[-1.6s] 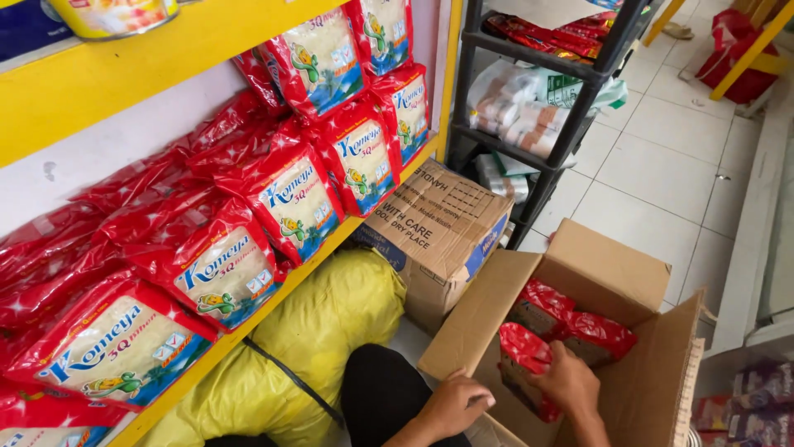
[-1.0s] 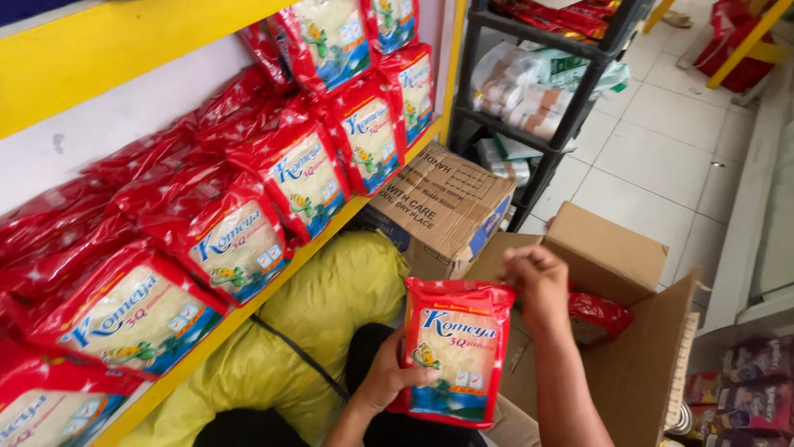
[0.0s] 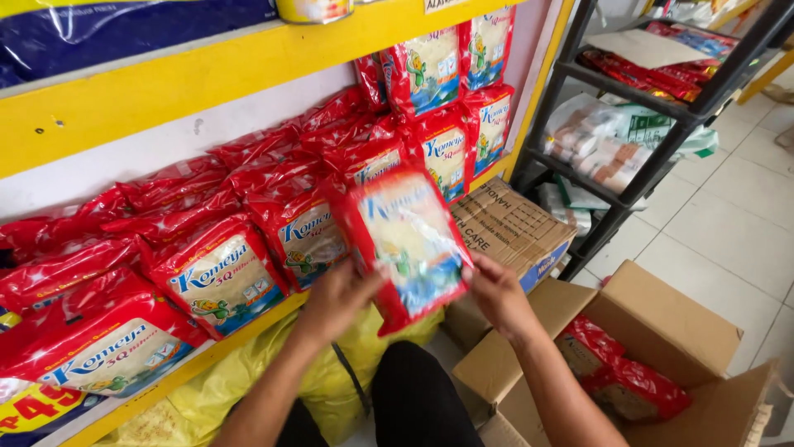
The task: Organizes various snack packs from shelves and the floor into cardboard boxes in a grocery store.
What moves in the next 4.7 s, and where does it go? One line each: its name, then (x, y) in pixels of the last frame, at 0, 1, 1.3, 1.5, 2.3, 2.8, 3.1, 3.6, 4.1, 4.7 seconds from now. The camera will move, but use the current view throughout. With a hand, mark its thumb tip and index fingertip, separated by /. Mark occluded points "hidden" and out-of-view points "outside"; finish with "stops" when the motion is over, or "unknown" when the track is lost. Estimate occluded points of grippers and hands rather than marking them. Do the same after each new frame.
red Komeya noodle pack: (407, 246) (333, 108) (326, 107) (328, 107) (479, 73) stops
red Komeya noodle pack: (638, 391) (638, 391) (638, 391) (638, 391) (638, 391) (652, 387) (652, 388) (580, 401) (567, 401) (470, 366)
left hand: (384, 274)/(384, 268) (310, 89)/(305, 79) (308, 93)/(296, 71) (312, 93)/(298, 69) (362, 158)/(354, 147) (564, 420)/(561, 419) outside/(550, 437) (541, 442)/(541, 431) (547, 433)/(555, 389) (457, 355)/(459, 339)
right hand: (464, 274)/(456, 252) (364, 112)/(364, 75) (355, 107)/(359, 64) (355, 106)/(360, 65) (500, 221)/(500, 213) (646, 381)/(662, 376) (626, 393)/(669, 375) (577, 411)/(603, 406) (590, 424)/(587, 382) (510, 426)/(486, 398)

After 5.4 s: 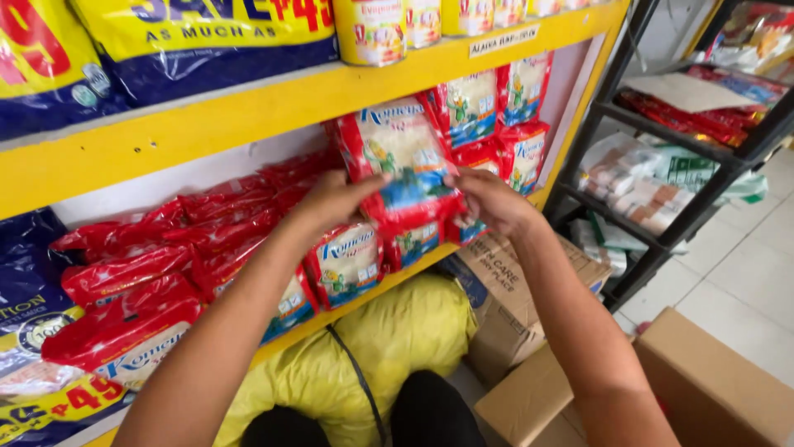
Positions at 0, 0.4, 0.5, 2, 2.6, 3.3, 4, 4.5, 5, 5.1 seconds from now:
red Komeya noodle pack: (399, 159) (391, 143) (390, 144) (386, 136) (388, 138) (400, 145) stops
red Komeya noodle pack: (626, 393) (626, 393) (626, 393) (626, 393) (626, 393) (626, 393) (639, 410) (599, 419) outside outside
left hand: (388, 181)/(387, 185) (380, 176)/(368, 138) (383, 173)/(369, 136) (375, 170)/(338, 122) (385, 184)/(345, 125) (402, 223)/(369, 180) outside outside outside outside/(560, 439)
right hand: (450, 184)/(446, 189) (429, 156)/(421, 135) (426, 155)/(418, 130) (399, 177)/(426, 140) (407, 176)/(426, 135) (447, 221)/(446, 213) (670, 429)/(702, 419) outside/(634, 430) outside outside

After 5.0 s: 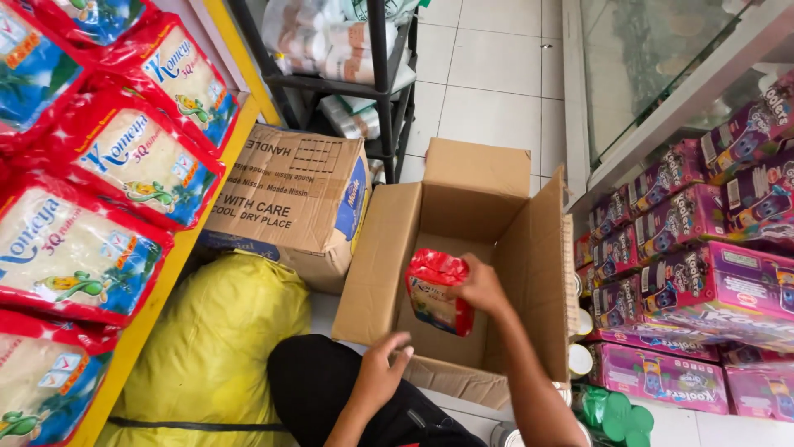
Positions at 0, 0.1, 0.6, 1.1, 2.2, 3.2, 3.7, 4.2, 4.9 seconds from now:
red Komeya noodle pack: (440, 292) (443, 294) (389, 317) (261, 322) outside outside outside hidden hidden
open cardboard box with ragged flap: (459, 273) (459, 273) (459, 273) (459, 273) (459, 273) (459, 273) (459, 273) (432, 279) (473, 301)
left hand: (413, 352)/(408, 336) (414, 343)/(391, 312) (368, 345)/(369, 324) (234, 401)/(232, 358) outside unknown
right hand: (448, 295)/(457, 267) (462, 300)/(461, 260) (425, 312)/(411, 304) (311, 320)/(288, 282) outside (382, 314)/(376, 303) unknown

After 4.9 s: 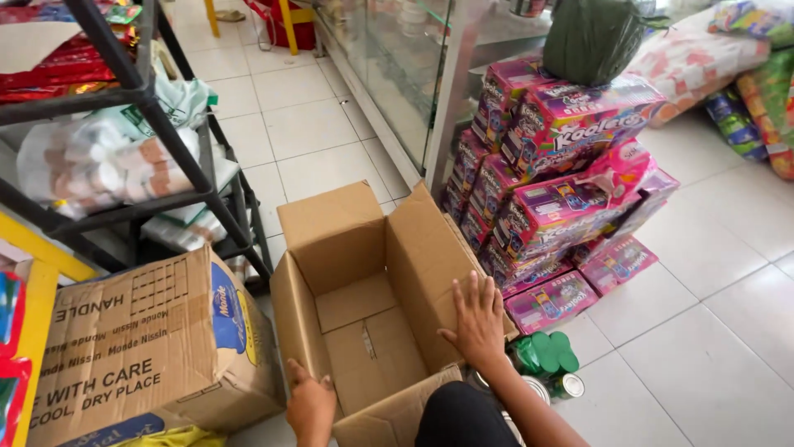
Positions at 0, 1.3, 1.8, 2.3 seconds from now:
open cardboard box with ragged flap: (372, 317) (365, 196) hidden hidden
right hand: (439, 330)/(453, 279) (453, 415)/(447, 390) outside outside

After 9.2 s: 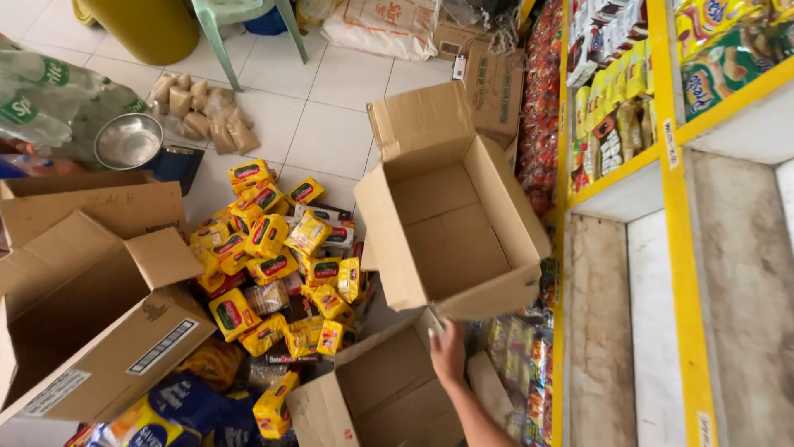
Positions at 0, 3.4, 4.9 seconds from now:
open cardboard box with ragged flap: hidden (301, 287) (433, 265)
open plain cardboard box: (449, 214) (373, 102) (373, 102)
large cardboard box with tape marks: (391, 395) (432, 18) (459, 118)
right hand: (431, 329)/(444, 313) (445, 127)/(445, 135) (478, 308)/(488, 308)

